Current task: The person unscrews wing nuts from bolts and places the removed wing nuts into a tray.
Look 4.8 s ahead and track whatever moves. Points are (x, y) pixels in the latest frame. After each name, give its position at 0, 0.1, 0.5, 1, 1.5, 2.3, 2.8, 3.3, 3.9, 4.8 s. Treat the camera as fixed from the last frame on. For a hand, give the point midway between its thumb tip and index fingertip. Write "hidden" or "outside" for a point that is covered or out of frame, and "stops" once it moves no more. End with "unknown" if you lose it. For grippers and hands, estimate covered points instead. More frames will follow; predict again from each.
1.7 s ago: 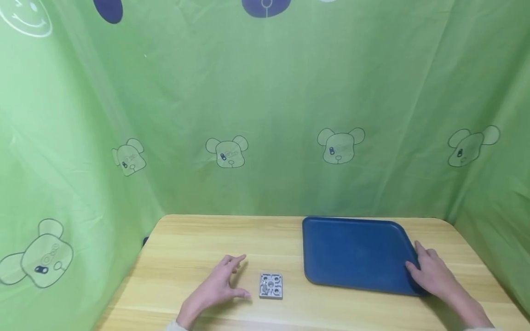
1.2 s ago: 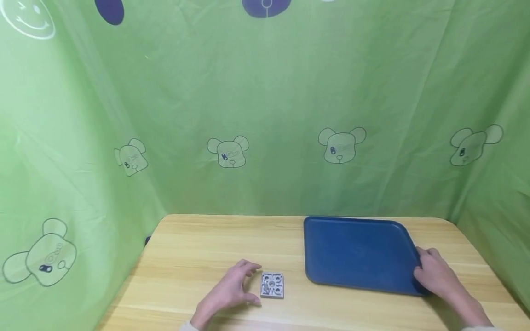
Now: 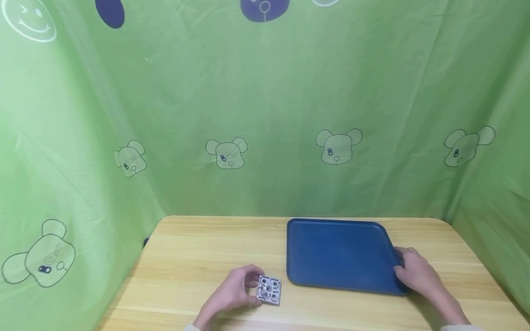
blue plastic tray: (344, 256) (342, 256) (330, 254) (324, 252) (319, 251) (313, 250) (314, 249) (314, 250) (314, 249) (307, 249)
square metal plate with bolt: (268, 290) (268, 290) (267, 289) (266, 288) (264, 283) (276, 281) (276, 284) (265, 271) (259, 271) (268, 275)
small metal wing nut: hidden hidden (267, 289) (268, 289) (267, 283) (281, 274) (281, 278) (271, 263) (263, 263) (271, 268)
left hand: (275, 288) (276, 287) (276, 285) (277, 282) (277, 273) (282, 279) (279, 273) (272, 261) (277, 262) (284, 266)
right hand: (406, 253) (404, 253) (393, 251) (384, 250) (381, 249) (375, 248) (374, 247) (374, 246) (374, 246) (367, 247)

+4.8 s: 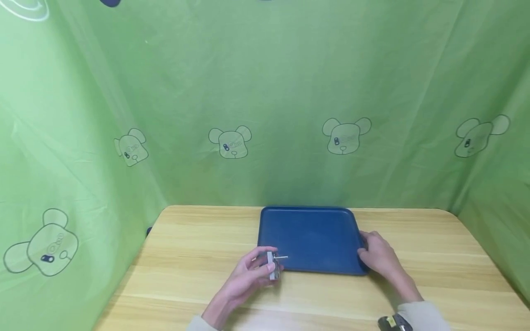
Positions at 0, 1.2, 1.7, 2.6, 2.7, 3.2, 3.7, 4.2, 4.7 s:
blue plastic tray: (311, 240) (308, 241) (302, 239) stops
square metal plate with bolt: (272, 265) (274, 268) (278, 267) (284, 258) (285, 256) (286, 254) (287, 255) (291, 258) (293, 260)
small metal wing nut: (276, 258) (278, 257) (283, 262) (289, 253) (290, 251) (292, 248) (293, 250) (297, 253) (299, 255)
left hand: (288, 256) (292, 262) (293, 267) (300, 259) (301, 257) (303, 256) (303, 256) (307, 259) (309, 260)
right hand: (372, 238) (371, 241) (365, 239) (359, 238) (356, 235) (342, 231) (324, 240) (319, 246) (312, 250)

